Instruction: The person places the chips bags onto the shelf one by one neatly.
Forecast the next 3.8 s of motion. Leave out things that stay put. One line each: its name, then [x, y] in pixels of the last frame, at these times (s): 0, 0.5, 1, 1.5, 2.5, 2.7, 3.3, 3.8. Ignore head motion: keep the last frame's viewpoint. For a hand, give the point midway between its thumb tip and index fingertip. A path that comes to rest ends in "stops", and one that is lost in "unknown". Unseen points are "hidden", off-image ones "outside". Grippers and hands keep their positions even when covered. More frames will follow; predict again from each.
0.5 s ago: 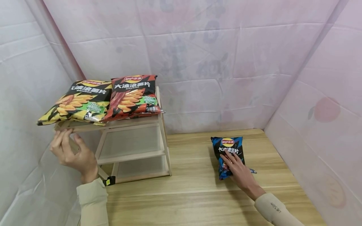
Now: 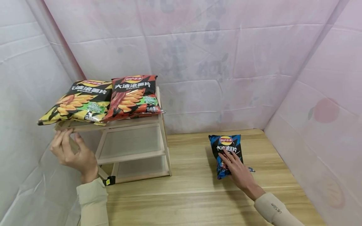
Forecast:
blue chips bag: [228, 156] [226, 155] [223, 154] [217, 155] [206, 160] [204, 162] [198, 167] [194, 173]
right hand: [231, 166] [231, 165] [226, 165] [221, 166] [213, 173] [210, 175] [204, 181] [200, 189]

